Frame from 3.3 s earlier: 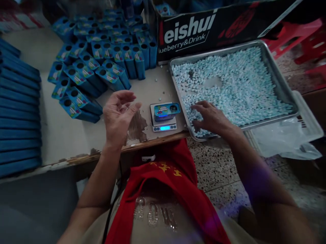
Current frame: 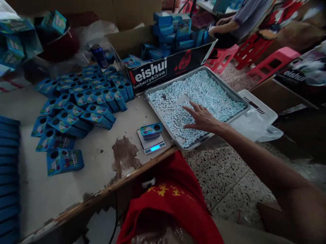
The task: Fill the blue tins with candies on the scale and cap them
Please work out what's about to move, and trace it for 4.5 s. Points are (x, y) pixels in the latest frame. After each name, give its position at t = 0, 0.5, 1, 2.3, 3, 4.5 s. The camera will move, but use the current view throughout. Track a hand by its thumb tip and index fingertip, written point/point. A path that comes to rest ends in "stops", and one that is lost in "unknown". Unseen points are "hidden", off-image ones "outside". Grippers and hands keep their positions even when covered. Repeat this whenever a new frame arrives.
blue candy tin: (151, 131) (151, 131) (151, 131) (163, 118) (152, 135) (151, 135)
right hand: (181, 125)/(181, 107) (180, 109)/(182, 115) (185, 105)/(186, 113) (200, 84)/(193, 94) (184, 116)/(187, 113) (157, 125)/(157, 124)

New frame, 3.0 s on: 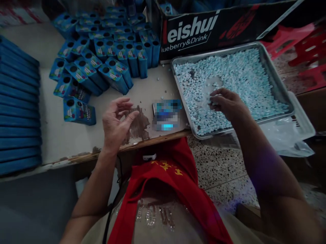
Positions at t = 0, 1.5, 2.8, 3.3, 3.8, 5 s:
blue candy tin: (79, 112) (79, 112) (138, 102) (164, 105) (164, 105) (176, 89)
left hand: (139, 112)/(129, 100) (168, 117)/(162, 98) unknown
right hand: (207, 99)/(211, 96) (178, 97)/(178, 97) (144, 104)/(145, 107) (190, 92)/(193, 98) (203, 89)/(206, 88) (191, 84)/(184, 86)

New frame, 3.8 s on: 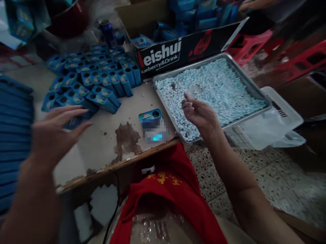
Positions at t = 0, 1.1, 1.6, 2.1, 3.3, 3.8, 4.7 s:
blue candy tin: (151, 119) (158, 105) (182, 92) (183, 92) (180, 95) (153, 122) (154, 123)
right hand: (182, 101)/(184, 99) (169, 99)/(163, 102) (197, 113)/(197, 99) (204, 82)/(205, 89) (204, 90)/(211, 96) (169, 112)/(174, 108) (160, 108)/(170, 110)

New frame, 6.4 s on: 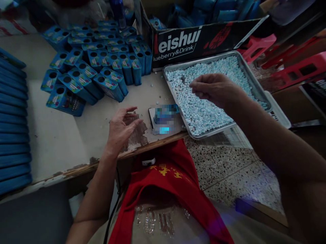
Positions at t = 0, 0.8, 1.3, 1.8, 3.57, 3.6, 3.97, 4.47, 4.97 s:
blue candy tin: (166, 113) (166, 113) (174, 111) outside hidden hidden hidden hidden hidden
blue candy tin: (65, 100) (65, 100) (65, 100) (65, 100) (65, 100) (65, 100) (65, 100) (176, 94) (193, 94)
handful of pale blue candies: hidden hidden hidden hidden hidden hidden hidden (220, 88) (232, 82)
left hand: (143, 120)/(136, 109) (148, 122)/(141, 109) (174, 118)/(174, 108) outside (53, 99)/(45, 87) (53, 99)/(45, 87) (152, 119)/(142, 101) (186, 97)/(187, 83) (200, 99)/(203, 88)
right hand: (184, 88)/(191, 90) (174, 107)/(173, 105) (186, 100)/(187, 96) (89, 106)/(85, 112) (189, 112)/(190, 101) (191, 115)/(193, 100) (188, 114)/(188, 111) (231, 69)/(217, 80) (250, 46)/(223, 57)

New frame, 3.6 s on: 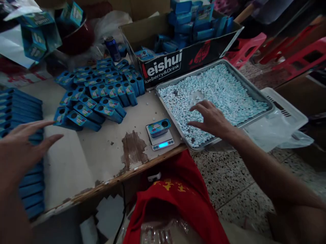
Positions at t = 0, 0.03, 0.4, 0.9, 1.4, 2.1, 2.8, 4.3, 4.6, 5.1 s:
blue candy tin: (159, 128) (159, 128) (159, 128) (179, 107) (191, 107) (186, 105) (159, 128) (164, 130) (163, 127) (160, 129)
handful of pale blue candies: hidden hidden hidden (210, 100) (219, 95) hidden hidden hidden hidden hidden
left hand: (63, 133)/(58, 123) (63, 133)/(58, 123) (150, 137)/(139, 121) (179, 114)/(177, 102) (193, 112)/(194, 102) (188, 110)/(185, 99) (164, 134)/(155, 123) (173, 122)/(170, 117) (169, 123)/(170, 123) (163, 126)/(163, 123)
right hand: (186, 125)/(186, 113) (189, 126)/(189, 112) (187, 125)/(186, 122) (215, 83)/(206, 93) (225, 65)/(205, 74) (223, 79)/(217, 89) (188, 132)/(180, 121) (195, 125)/(196, 120) (186, 125)/(188, 122) (172, 121)/(169, 120)

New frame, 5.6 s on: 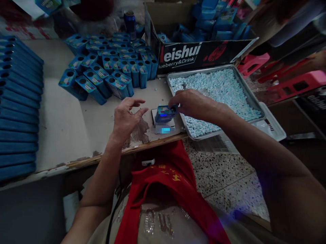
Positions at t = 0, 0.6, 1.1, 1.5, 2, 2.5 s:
left hand: (147, 109)/(145, 103) (147, 110)/(143, 106) (147, 110)/(141, 108) (143, 111)/(139, 107) (144, 115)/(140, 110) (144, 115)/(140, 110)
right hand: (174, 109)/(167, 110) (203, 118)/(201, 115) (194, 127)/(190, 125) (192, 115)/(193, 114) (178, 108)/(171, 110) (191, 123)/(186, 121)

